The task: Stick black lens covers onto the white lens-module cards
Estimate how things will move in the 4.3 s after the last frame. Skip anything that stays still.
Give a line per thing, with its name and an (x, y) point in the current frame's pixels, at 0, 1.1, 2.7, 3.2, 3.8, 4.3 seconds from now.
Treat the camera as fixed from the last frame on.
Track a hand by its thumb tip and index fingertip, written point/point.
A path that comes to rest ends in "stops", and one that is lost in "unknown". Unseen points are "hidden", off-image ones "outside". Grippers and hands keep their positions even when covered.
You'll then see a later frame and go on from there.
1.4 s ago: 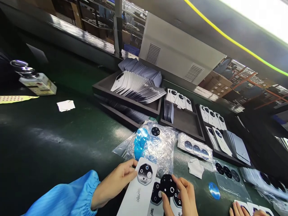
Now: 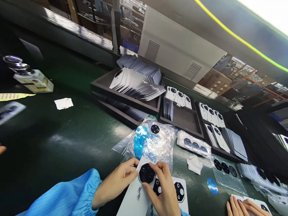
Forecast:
white lens-module card: (137, 194) (138, 194) (129, 191) (126, 191) (119, 191) (121, 189)
black lens cover: (147, 173) (146, 173) (139, 169) (138, 169) (131, 171) (132, 172)
left hand: (148, 169)/(144, 170) (147, 171)/(144, 170) (139, 160)/(137, 168) (145, 175)/(140, 164) (143, 168)/(138, 163) (134, 155)/(132, 161)
right hand: (148, 180)/(148, 164) (147, 179)/(147, 164) (153, 182)/(152, 168) (142, 186)/(145, 174) unknown

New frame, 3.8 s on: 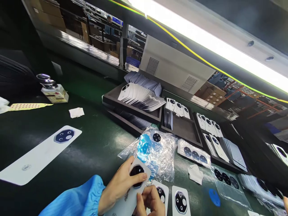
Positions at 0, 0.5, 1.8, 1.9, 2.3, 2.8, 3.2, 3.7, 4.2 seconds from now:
white lens-module card: (127, 193) (128, 193) (156, 169) (187, 125) hidden hidden hidden hidden hidden
black lens cover: (137, 175) (137, 176) (149, 148) (187, 115) hidden hidden hidden hidden hidden
white lens-module card: (158, 202) (158, 202) (158, 202) (158, 202) (158, 202) (158, 202) (158, 202) (158, 202) (136, 200)
left hand: (148, 171)/(142, 168) (140, 159)/(137, 166) (133, 151)/(136, 150) (145, 182)/(148, 173) unknown

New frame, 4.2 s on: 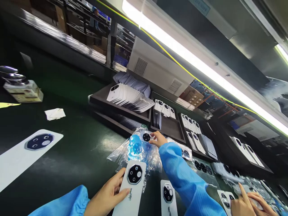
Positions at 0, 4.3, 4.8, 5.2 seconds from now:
white lens-module card: (130, 193) (147, 161) stops
left hand: (136, 186)/(139, 174) (150, 157)/(148, 153) (151, 157)/(147, 153) (152, 155)/(149, 153)

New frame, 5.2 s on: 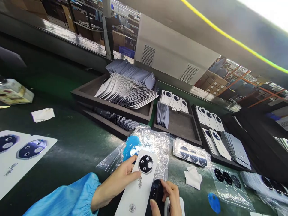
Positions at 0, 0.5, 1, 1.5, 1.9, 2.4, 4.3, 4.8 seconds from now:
white lens-module card: (138, 185) outside outside outside outside outside outside outside
black lens cover: hidden (134, 203) (131, 205) (131, 204) (131, 202) (126, 204) (114, 199) (121, 203)
left hand: (148, 171)/(148, 163) (127, 196)/(129, 199) (125, 200)/(129, 202) (124, 200)/(130, 199) (123, 199)/(129, 202) (124, 194)/(125, 202) (126, 184)/(122, 190) (123, 204)/(126, 196)

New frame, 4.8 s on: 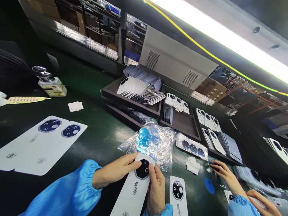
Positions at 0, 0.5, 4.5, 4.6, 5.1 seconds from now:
clear plastic sheet of black lens covers: hidden hidden (172, 147) (161, 150) (153, 152)
left hand: (146, 165)/(145, 166) (148, 162)/(144, 169) (143, 152)/(144, 157) (145, 134)/(147, 138) (152, 129)/(157, 129)

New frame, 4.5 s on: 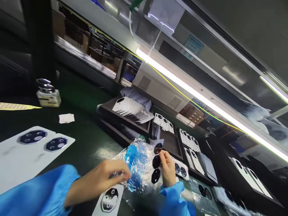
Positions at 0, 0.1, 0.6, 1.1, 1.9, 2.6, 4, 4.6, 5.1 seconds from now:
clear plastic sheet of black lens covers: (156, 162) (147, 164) (140, 166) (142, 165) (142, 164) (139, 162) (151, 160) (143, 162) (142, 161)
left hand: (132, 164)/(133, 170) (135, 147)/(137, 152) (142, 144)/(145, 144) (141, 145)/(142, 146) (143, 144)/(143, 151) (145, 142)/(143, 149) (152, 141)/(150, 141) (132, 168)/(136, 171) (131, 176)/(127, 171)
right hand: (163, 151)/(157, 154) (152, 153)/(147, 157) (146, 157)/(141, 160) (146, 160)/(141, 157) (150, 157)/(145, 151) (150, 147)/(148, 150) (159, 153)/(157, 154) (153, 173)/(147, 165) (132, 182)/(130, 179)

